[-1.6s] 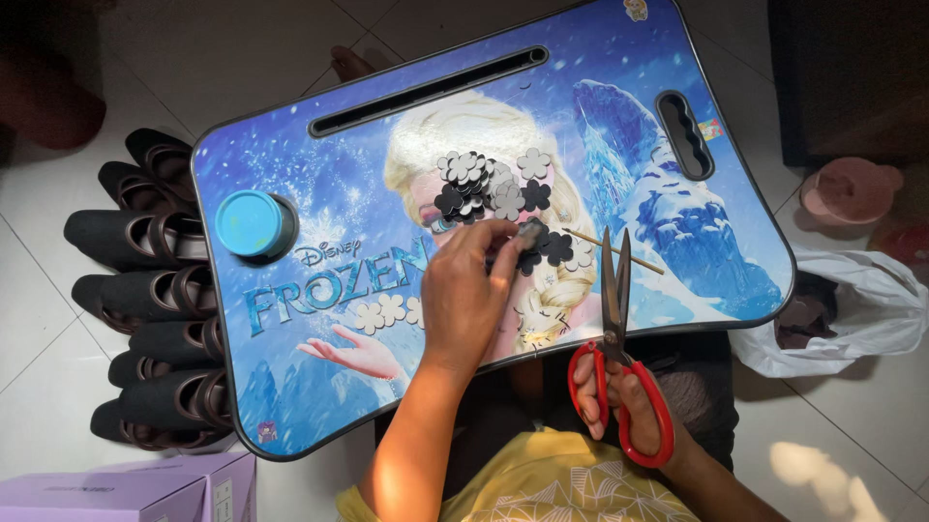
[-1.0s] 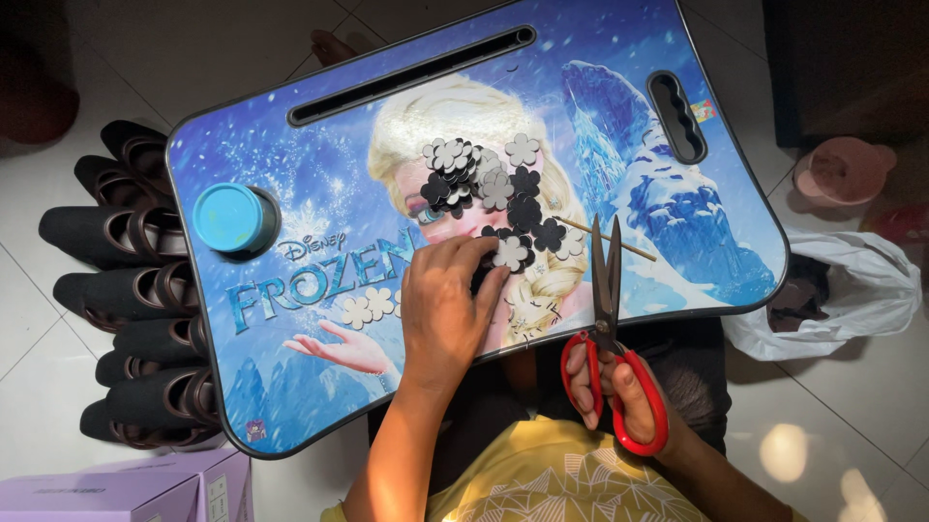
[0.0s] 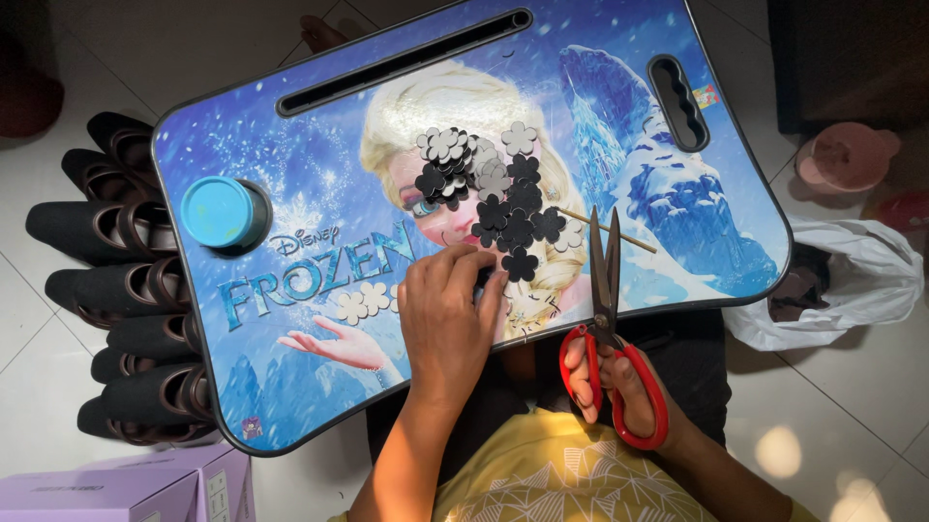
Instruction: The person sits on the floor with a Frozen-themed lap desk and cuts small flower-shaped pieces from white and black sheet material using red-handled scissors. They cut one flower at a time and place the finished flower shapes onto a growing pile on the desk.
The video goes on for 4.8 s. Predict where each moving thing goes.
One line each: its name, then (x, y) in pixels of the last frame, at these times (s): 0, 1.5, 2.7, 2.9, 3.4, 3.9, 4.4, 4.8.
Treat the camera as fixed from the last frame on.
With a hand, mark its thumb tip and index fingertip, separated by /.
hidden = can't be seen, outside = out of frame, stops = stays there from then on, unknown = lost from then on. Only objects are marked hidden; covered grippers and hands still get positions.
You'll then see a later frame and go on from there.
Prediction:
red-handled scissors: (604, 329) (599, 331) (571, 357) (570, 358) (569, 356) (573, 355) (575, 345) (575, 343)
black-and-white flower cutout: (520, 265) (524, 266) (530, 320) (530, 321) (529, 321) (525, 318) (516, 300) (503, 299)
left hand: (502, 277)/(490, 258) (526, 275)/(510, 260) (522, 321)/(510, 278) (523, 322)/(509, 279) (522, 320)/(509, 279) (516, 318)/(503, 279) (462, 286)/(490, 266) (500, 304)/(480, 264)
right hand: (626, 357)/(571, 365) (617, 357)/(569, 363) (575, 401)/(560, 388) (581, 400)/(561, 393) (570, 395)/(567, 392) (576, 395)/(579, 394) (587, 385)/(568, 381) (589, 381)/(568, 380)

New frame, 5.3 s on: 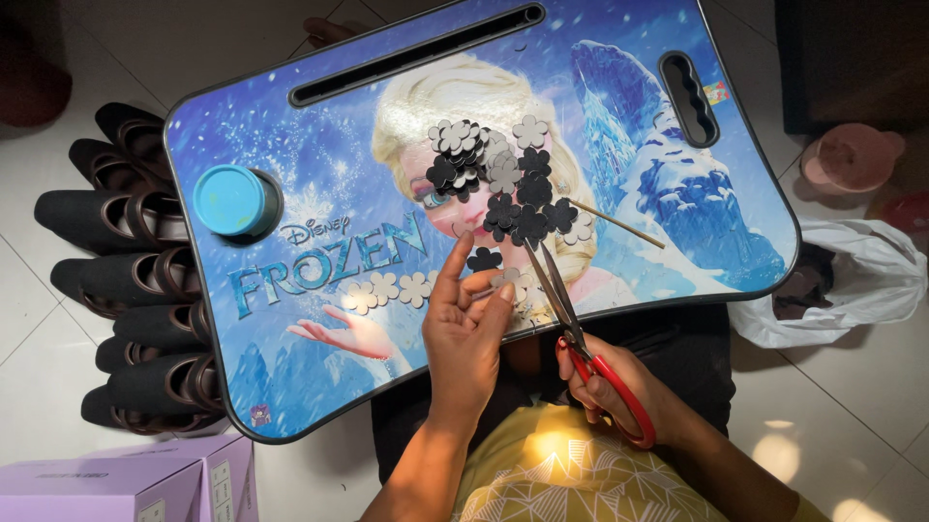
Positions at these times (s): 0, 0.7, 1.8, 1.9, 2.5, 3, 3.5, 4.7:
black-and-white flower cutout: (511, 284) (528, 295) (538, 306) (538, 307) (535, 306) (529, 307) stops
left hand: (507, 291)/(469, 236) (526, 303)/(511, 288) (539, 316)/(520, 304) (538, 315)/(519, 304) (534, 316)/(515, 302) (527, 317)/(513, 300) (522, 314)/(512, 299) (523, 312)/(521, 290)
right hand: (590, 377)/(566, 375) (581, 392)/(553, 371) (579, 387)/(553, 367) (581, 387)/(554, 368) (574, 385)/(556, 371) (585, 391)/(572, 384) (584, 387)/(579, 389) (584, 391)/(551, 377)

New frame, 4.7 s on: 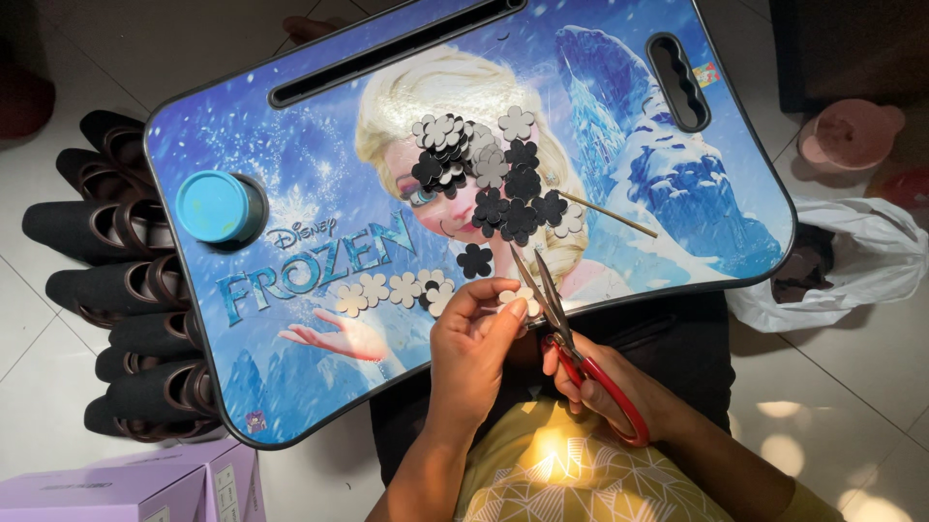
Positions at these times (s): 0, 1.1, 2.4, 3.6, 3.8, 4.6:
red-handled scissors: (563, 341) (565, 342) (564, 342) (568, 352) (577, 351) (595, 331)
black-and-white flower cutout: (520, 303) (539, 319) (534, 320) (520, 325) (522, 316) (522, 304)
left hand: (518, 306)/(516, 284) (539, 314)/(533, 308) (532, 319)/(529, 306) (519, 317)/(515, 309) (514, 315)/(514, 307) (485, 296)/(511, 296)
right hand: (581, 384)/(549, 370) (581, 395)/(556, 371) (583, 388)/(567, 381) (580, 396)/(582, 387) (582, 387)/(590, 385) (588, 370)/(598, 363)

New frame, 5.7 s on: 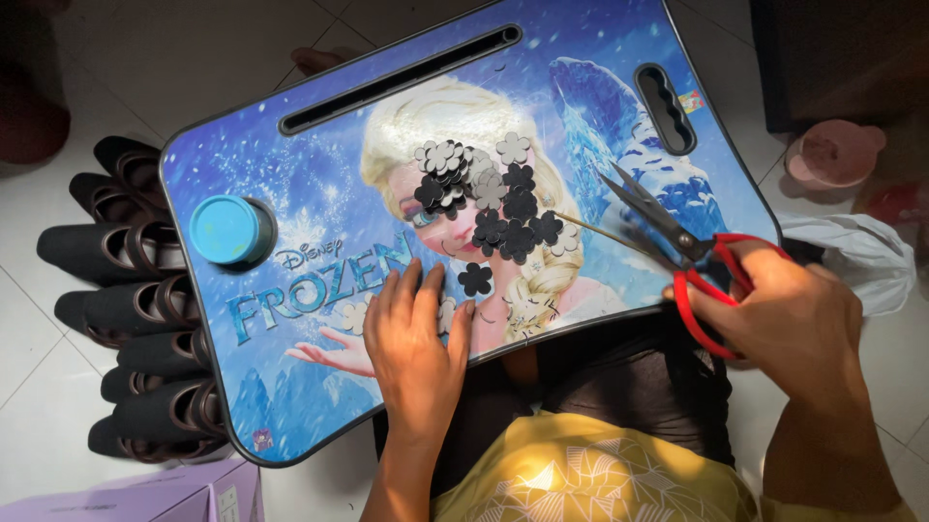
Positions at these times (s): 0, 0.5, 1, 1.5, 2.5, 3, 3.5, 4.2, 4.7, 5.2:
red-handled scissors: (694, 254) (645, 188) (649, 190) (683, 218) (563, 356) (563, 360) stops
black-and-white flower cutout: (475, 278) (475, 278) (473, 288) (506, 293) (524, 317) (523, 326) (526, 327) (524, 326) (519, 324) (518, 320)
left hand: (467, 305)/(435, 270) (469, 298)/(440, 268) (474, 302)/(465, 290) (503, 308)/(460, 255) (521, 320)/(511, 302) (523, 326)/(512, 307) (526, 327)/(515, 308) (523, 330)/(512, 306) stops
right hand: (681, 292)/(725, 287) (648, 231)/(678, 189) (658, 235)/(691, 204) (667, 274)/(704, 234) (587, 420)/(540, 375) (586, 423)/(545, 380) (586, 422)/(547, 381) (594, 426)/(568, 395) (599, 406)/(573, 395) (590, 427)/(551, 391)

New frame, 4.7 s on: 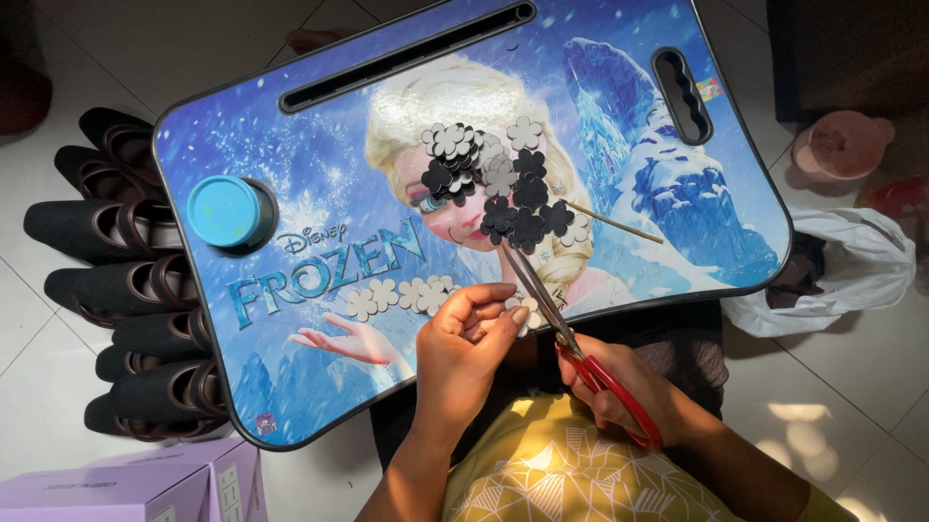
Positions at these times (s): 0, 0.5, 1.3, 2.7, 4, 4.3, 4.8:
black-and-white flower cutout: (524, 313) (524, 309) (533, 317) (550, 316) (550, 316) (546, 315) (534, 307)
left hand: (520, 315)/(511, 292) (523, 315)/(516, 286) (524, 321)/(505, 290) (545, 322)/(535, 324) (546, 321)/(537, 322) (543, 321)/(532, 318) (531, 309)/(520, 301)
right hand: (601, 395)/(573, 382) (592, 416)/(552, 377) (584, 418)/(560, 370) (608, 414)/(545, 369) (603, 410)/(553, 378) (602, 408)/(563, 377) (609, 395)/(559, 373)

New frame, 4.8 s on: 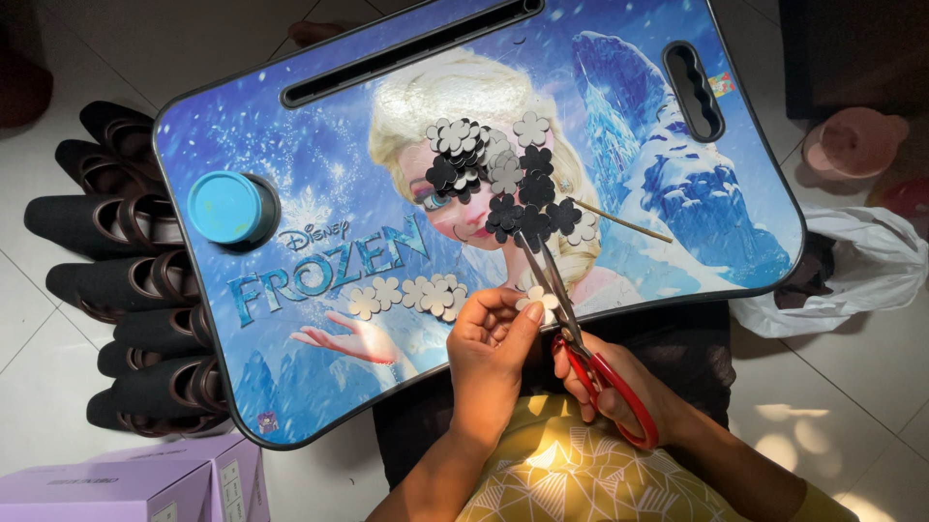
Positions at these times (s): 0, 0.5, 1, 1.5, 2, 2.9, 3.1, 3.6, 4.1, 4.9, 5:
red-handled scissors: (575, 338) (567, 345) (567, 343) (571, 340) (570, 339) (575, 336) (589, 332) (598, 327) (590, 334) (577, 351) (577, 352)
black-and-white flower cutout: (539, 306) (527, 304) (525, 304) (527, 295) (522, 303) (450, 291) (419, 272) hidden hidden (416, 272) (416, 272)
black-and-white flower cutout: hidden hidden hidden hidden hidden hidden hidden (509, 210) (507, 257) (542, 322) (542, 322)
left hand: (535, 307)/(524, 299) (527, 309)/(514, 297) (528, 311)/(515, 298) (492, 293)/(514, 284) (519, 307)/(507, 277) (463, 300)/(449, 287) (426, 282)/(384, 247) (512, 239)/(509, 203) (510, 259)/(512, 245) (541, 327)/(539, 306) (541, 326)/(539, 304)
right hand: (615, 396)/(563, 373) (606, 410)/(551, 375) (606, 412)/(566, 380) (611, 399)/(553, 369) (609, 398)/(550, 368) (608, 386)/(555, 367) (629, 382)/(562, 362) (640, 372)/(572, 360) (629, 387)/(565, 364) (611, 413)/(551, 363) (614, 415)/(556, 370)

